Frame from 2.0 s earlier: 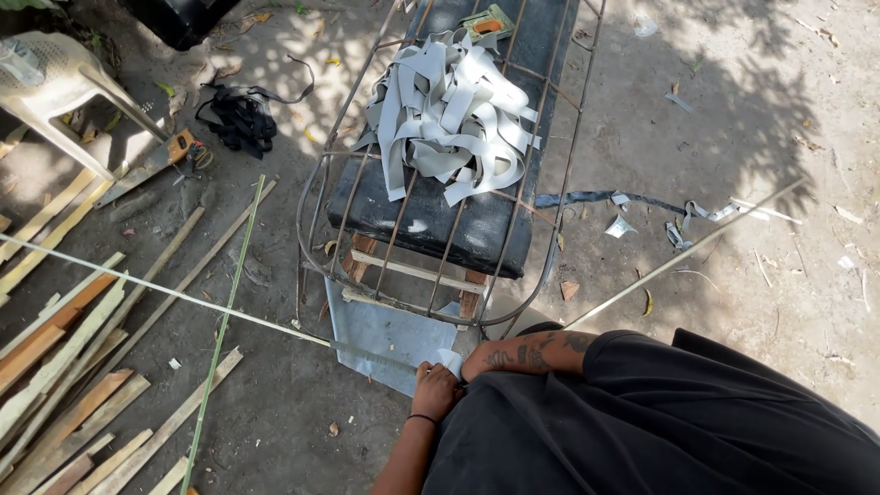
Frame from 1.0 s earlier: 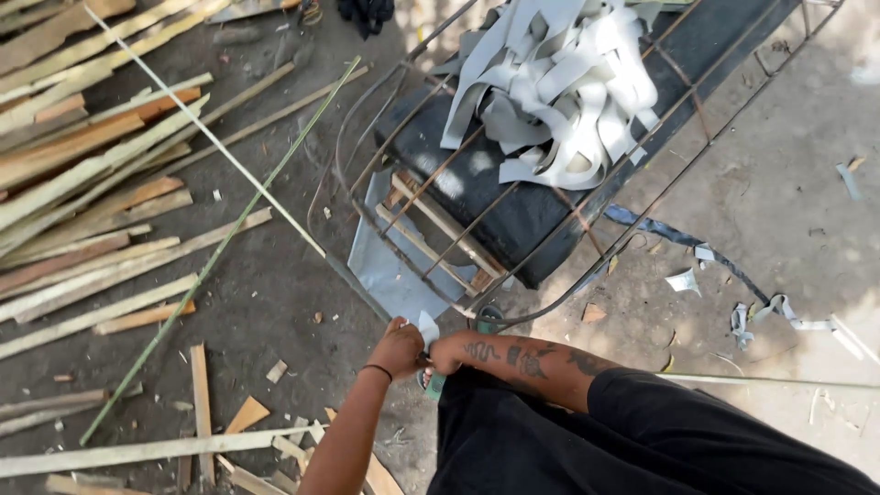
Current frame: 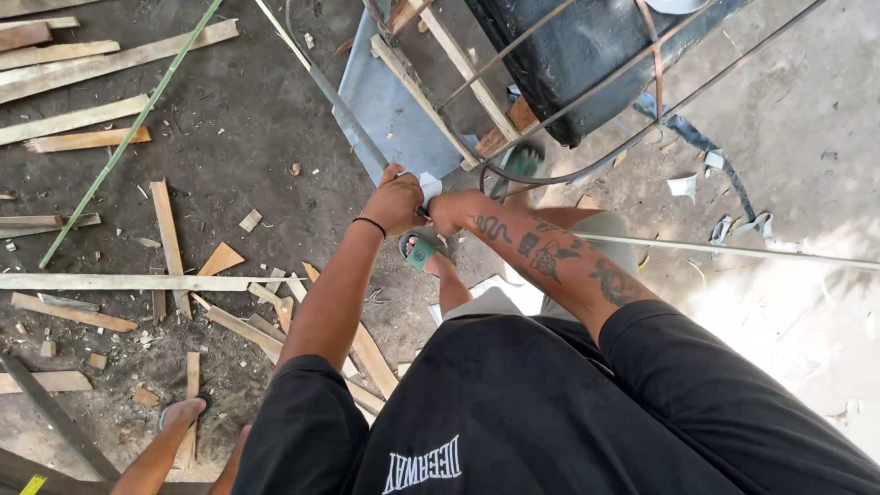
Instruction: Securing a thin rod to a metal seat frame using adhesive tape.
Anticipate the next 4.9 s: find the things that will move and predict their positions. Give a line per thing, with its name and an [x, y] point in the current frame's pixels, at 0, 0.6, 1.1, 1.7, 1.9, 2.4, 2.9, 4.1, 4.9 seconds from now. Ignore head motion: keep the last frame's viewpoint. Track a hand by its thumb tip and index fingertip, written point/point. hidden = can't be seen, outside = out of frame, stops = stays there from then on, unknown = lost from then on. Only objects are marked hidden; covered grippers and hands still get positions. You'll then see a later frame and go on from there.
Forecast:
grey tape strip: [430, 187] [423, 191] [427, 195] [434, 193] [440, 189] [430, 200] [428, 266] [428, 215] [426, 215]
thin bamboo rod: [674, 245] [668, 237] [660, 251] [667, 202] [663, 164] [656, 165] [641, 172] [642, 171] [714, 154]
left hand: [429, 222]/[413, 216] [424, 229]/[407, 217] [427, 231]/[412, 221] [435, 228]/[420, 217] [441, 225]/[424, 215] [433, 235]/[430, 228] [428, 334]/[425, 326] [438, 208]/[441, 209] [413, 200]/[449, 227]
right hand: [442, 250]/[447, 249] [432, 252]/[441, 245] [435, 256]/[446, 246] [435, 248]/[453, 233] [442, 247]/[460, 231] [446, 237]/[451, 234] [421, 229]/[442, 230] [416, 216]/[433, 203] [436, 207]/[420, 199]

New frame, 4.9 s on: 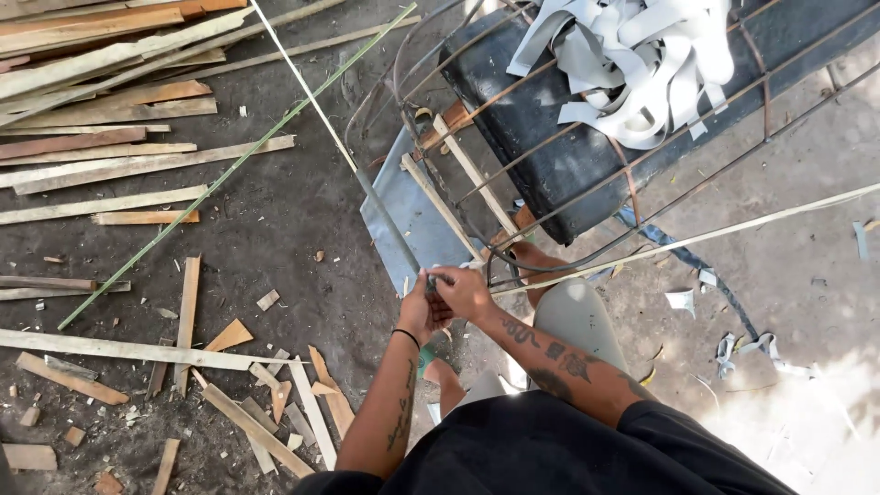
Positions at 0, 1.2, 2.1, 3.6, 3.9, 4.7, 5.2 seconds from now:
grey tape strip: [432, 283] [421, 315] [443, 291] [462, 386] [464, 379] [438, 289] [441, 263]
thin bamboo rod: [681, 245] [690, 233] [692, 227] [650, 238] [653, 242] [657, 241] [663, 247]
left hand: [422, 270]/[452, 298] [444, 287]/[454, 290] [449, 283]/[453, 284] [456, 297]/[462, 307] [454, 314]/[462, 320] [435, 288]/[438, 286] [438, 283]/[463, 302]
right hand: [441, 276]/[428, 268] [422, 297]/[424, 273] [452, 289]/[434, 284] [483, 442]/[463, 453] [466, 296]/[458, 290] [441, 279]/[445, 273] [445, 292]/[439, 282]

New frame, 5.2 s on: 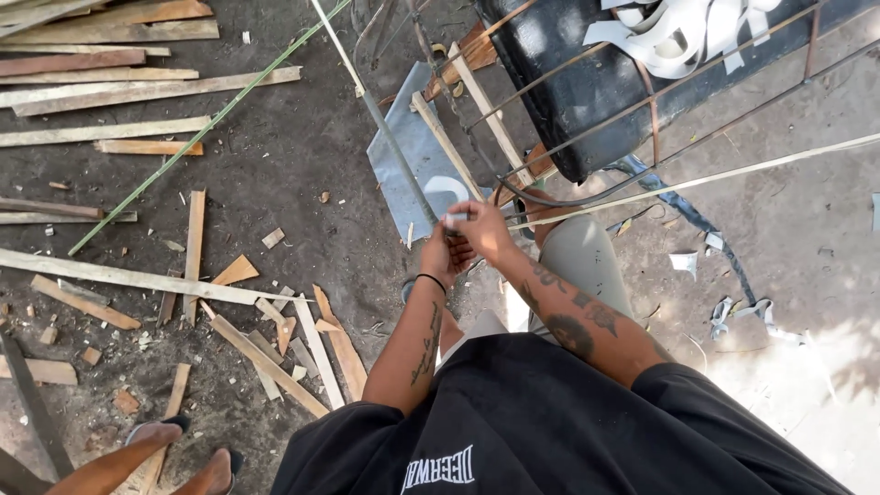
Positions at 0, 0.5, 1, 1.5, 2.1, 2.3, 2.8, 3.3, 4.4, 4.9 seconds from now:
grey tape strip: [447, 197] [479, 340] [455, 217] [458, 253] [450, 243] [464, 248] [475, 208] [462, 212] [452, 262] [469, 255]
thin bamboo rod: [674, 188] [686, 180] [698, 182] [675, 184] [667, 186] [683, 183] [669, 189] [666, 183] [727, 173] [738, 185]
left hand: [442, 218]/[467, 239] [463, 230]/[468, 243] [465, 232]/[468, 243] [466, 232]/[470, 243] [470, 249]/[480, 259] [461, 260]/[466, 258] [483, 217]/[473, 193] [465, 208]/[451, 168] [438, 245]/[438, 217] [455, 234]/[451, 230]
right hand: [450, 224]/[445, 214] [565, 259]/[553, 233] [629, 192]/[624, 198] [625, 203]/[606, 190] [459, 252]/[467, 267] [463, 246]/[476, 255] [457, 227]/[468, 227] [453, 249]/[465, 260] [451, 236]/[455, 244] [469, 259]/[477, 270]

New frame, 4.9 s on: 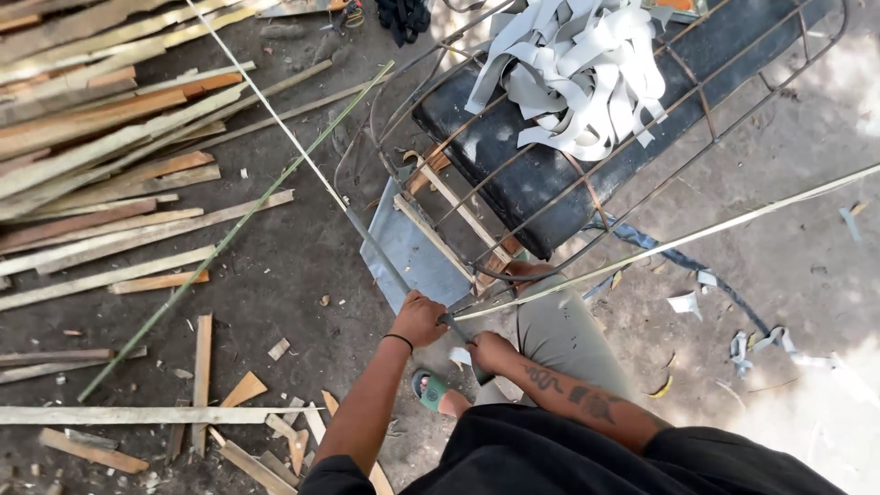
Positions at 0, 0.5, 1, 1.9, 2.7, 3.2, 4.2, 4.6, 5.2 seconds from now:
grey tape strip: [463, 340] [447, 283] [442, 310] [454, 343] [458, 342] [455, 306] [465, 357] [458, 336] [457, 325]
thin bamboo rod: [671, 245] [671, 245] [671, 245] [658, 256] [662, 261] [662, 261] [637, 251] [645, 251] [645, 251]
left hand: [446, 321]/[442, 317] [452, 301]/[439, 321] [454, 321]/[446, 325] [471, 418]/[482, 404] [433, 330]/[442, 301] [455, 299]/[449, 276] [460, 397]/[469, 378] [452, 313]/[449, 295] [445, 318]/[448, 293]
right hand: [463, 344]/[474, 353] [461, 295]/[453, 290] [456, 304]/[445, 319] [443, 315]/[449, 321] [464, 347]/[475, 353] [459, 291]/[458, 289] [443, 311]/[445, 326] [451, 320]/[462, 329] [455, 330]/[468, 338]

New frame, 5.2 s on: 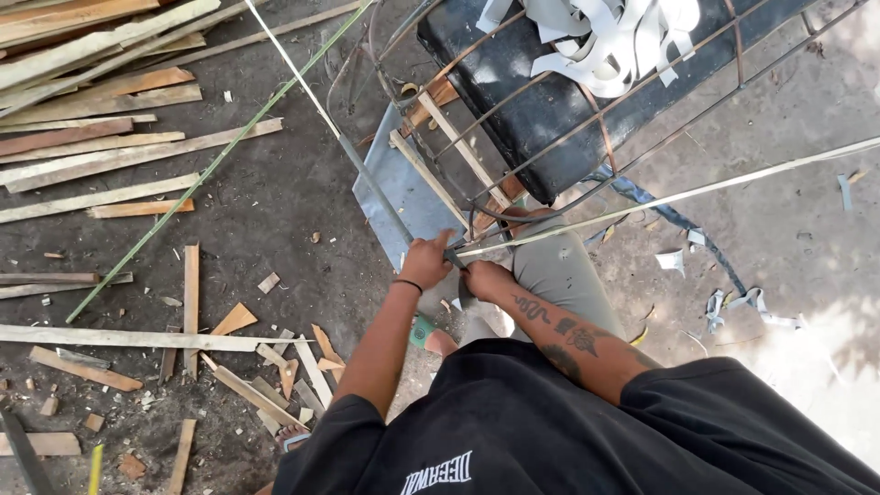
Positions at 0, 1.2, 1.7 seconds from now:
grey tape strip: [458, 267] [449, 291] [469, 287]
thin bamboo rod: [671, 199] [682, 193] [711, 193]
left hand: [447, 259]/[451, 233] [456, 323]/[459, 314] [452, 261]/[459, 242]
right hand: [455, 271]/[468, 280] [440, 249]/[440, 264] [455, 260]/[477, 266]

